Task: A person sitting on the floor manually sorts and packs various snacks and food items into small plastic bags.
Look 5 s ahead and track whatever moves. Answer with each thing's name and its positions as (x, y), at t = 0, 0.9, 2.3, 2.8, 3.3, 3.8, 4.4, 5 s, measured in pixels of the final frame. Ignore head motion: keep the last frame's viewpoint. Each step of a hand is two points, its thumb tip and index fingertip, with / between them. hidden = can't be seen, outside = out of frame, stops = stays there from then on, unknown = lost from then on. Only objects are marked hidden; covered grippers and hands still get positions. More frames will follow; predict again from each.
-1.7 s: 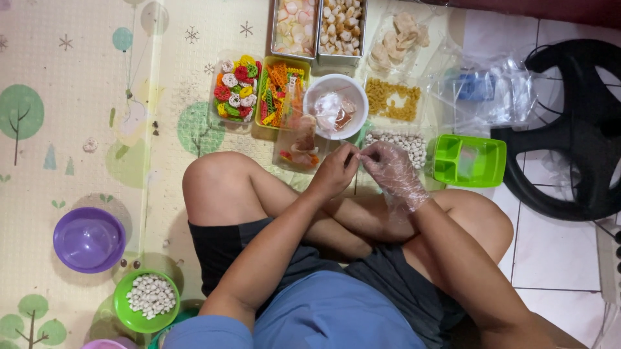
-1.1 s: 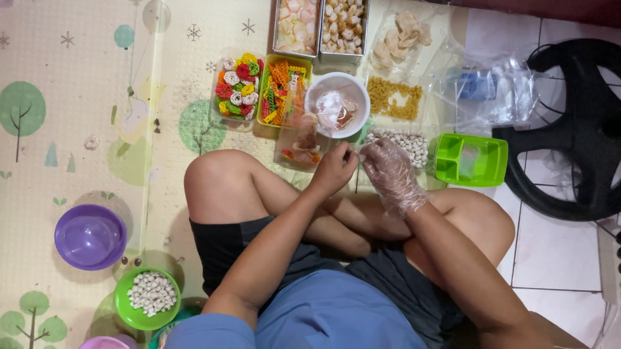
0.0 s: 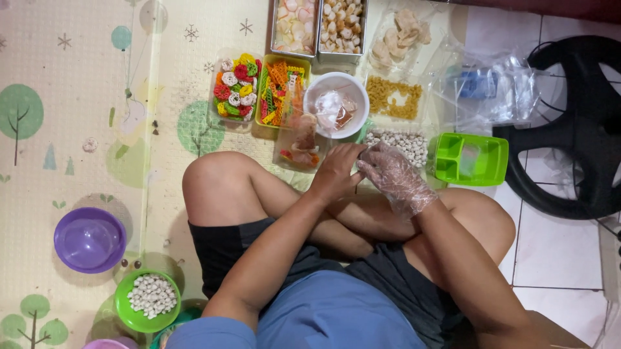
small clear plastic bag: (359, 160) (363, 152) (385, 151) (390, 150) stops
left hand: (364, 174)/(366, 147) (370, 159)/(364, 141) (379, 158)/(380, 139) (386, 158)/(389, 139) stops
right hand: (359, 163)/(361, 165) (380, 159)/(383, 138) (398, 153)/(400, 145) (398, 151)/(400, 142) (400, 154)/(402, 143) (402, 161)/(402, 142) (399, 150)/(400, 145) (400, 150)/(402, 142)

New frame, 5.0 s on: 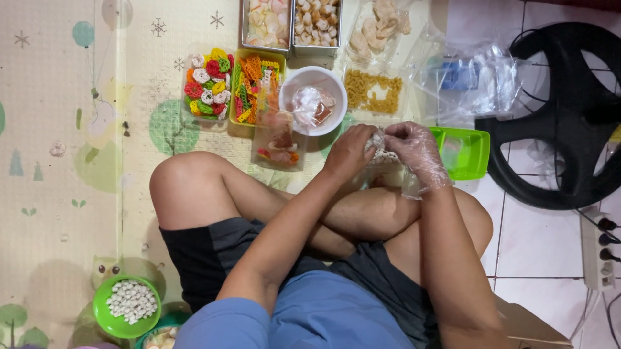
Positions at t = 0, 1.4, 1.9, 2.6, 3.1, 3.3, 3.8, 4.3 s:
right hand: (384, 141)/(386, 133) (384, 138)/(383, 134) (378, 151)/(376, 144) (376, 151)/(375, 146) (388, 147)/(387, 140) (386, 150)/(386, 141) stops

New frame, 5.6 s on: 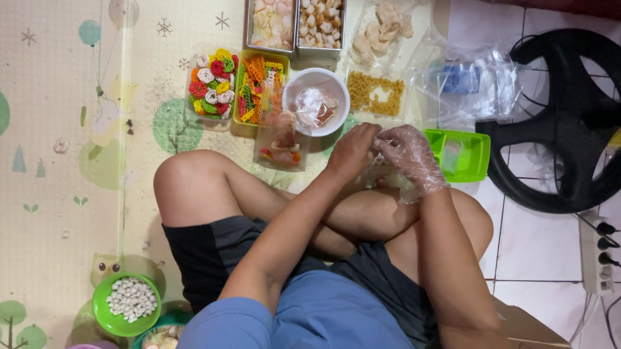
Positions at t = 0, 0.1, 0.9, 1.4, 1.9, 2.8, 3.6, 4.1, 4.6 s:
left hand: (371, 151)/(379, 129) (373, 150)/(380, 128) (371, 145)/(373, 123) (369, 148)/(372, 125) (371, 147)/(376, 126) (371, 150)/(375, 120) (369, 134)/(368, 129) (365, 130)/(365, 129) (326, 107)/(333, 95)
right hand: (380, 145)/(383, 139) (380, 147)/(380, 141) (378, 152)/(377, 145) (382, 145)/(387, 139) (381, 141)/(386, 132) (378, 142)/(379, 139) (382, 141)/(379, 134) (383, 135)/(382, 123) (379, 133)/(381, 132)

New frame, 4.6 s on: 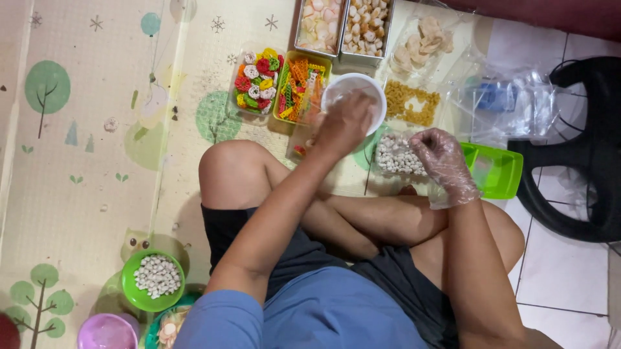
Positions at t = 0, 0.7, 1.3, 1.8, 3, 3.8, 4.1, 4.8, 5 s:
small clear plastic bag: (408, 147) (403, 123) (331, 125) (332, 137) stops
small clear plastic bag: hidden hidden hidden hidden hidden hidden (479, 173) (532, 166) (495, 133)
clear bag of mixed snacks: (302, 144) (323, 148) (322, 145) (324, 146) (329, 140) stops
left hand: (367, 113)/(375, 102) (324, 120)/(328, 122) (318, 135)/(317, 132) (315, 133)/(315, 128) (322, 118)/(328, 93) (318, 121)/(324, 99) (317, 119)/(322, 98) (329, 115)/(335, 96) (371, 135)/(377, 121)
right hand: (414, 144)/(416, 143) (415, 119)/(417, 119) (341, 122)/(338, 116) (363, 106)/(356, 99) (512, 155)/(517, 152) (480, 175)/(489, 165) (487, 172)/(492, 168) (542, 168)/(542, 166) (505, 139)/(502, 133)

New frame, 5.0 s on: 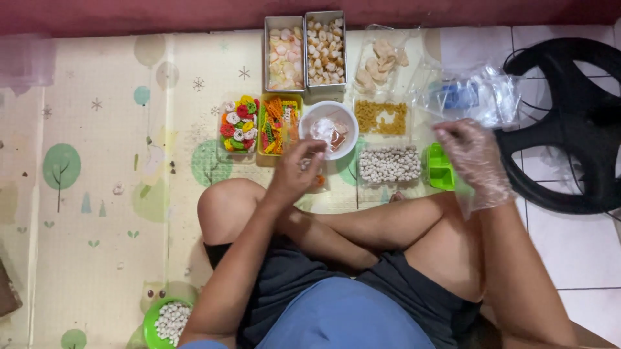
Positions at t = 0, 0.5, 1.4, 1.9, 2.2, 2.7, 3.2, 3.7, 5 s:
small clear plastic bag: (430, 132) (349, 179) (347, 186) (347, 183) stops
left hand: (322, 157)/(325, 144) (345, 179)/(346, 172) (343, 178)/(344, 177) (345, 181)/(342, 177) (341, 177)/(342, 172) (337, 176)/(343, 163) (341, 177)/(339, 165) (339, 176)/(339, 167) (339, 179)/(344, 165)
right hand: (439, 135)/(436, 131) (355, 181)/(355, 176) (352, 186)/(353, 182) (348, 185)/(351, 180) (350, 180)/(350, 176) (348, 180)/(349, 169) (346, 182)/(348, 173) stops

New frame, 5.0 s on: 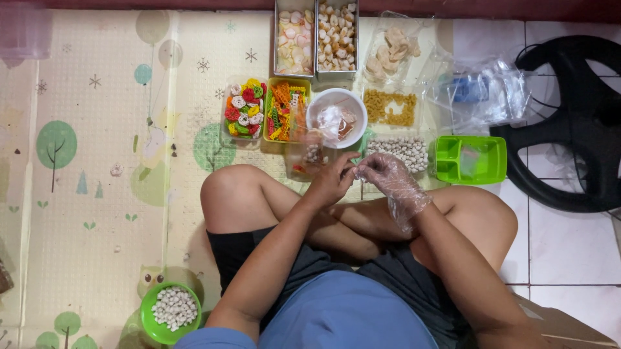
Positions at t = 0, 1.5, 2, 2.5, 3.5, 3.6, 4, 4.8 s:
left hand: (352, 169)/(358, 155) (348, 161)/(348, 157) (347, 163)/(348, 158) (350, 160)/(349, 156) (349, 157)/(350, 156) (349, 155)/(351, 157) (347, 154)/(358, 157) (352, 162)/(351, 157)

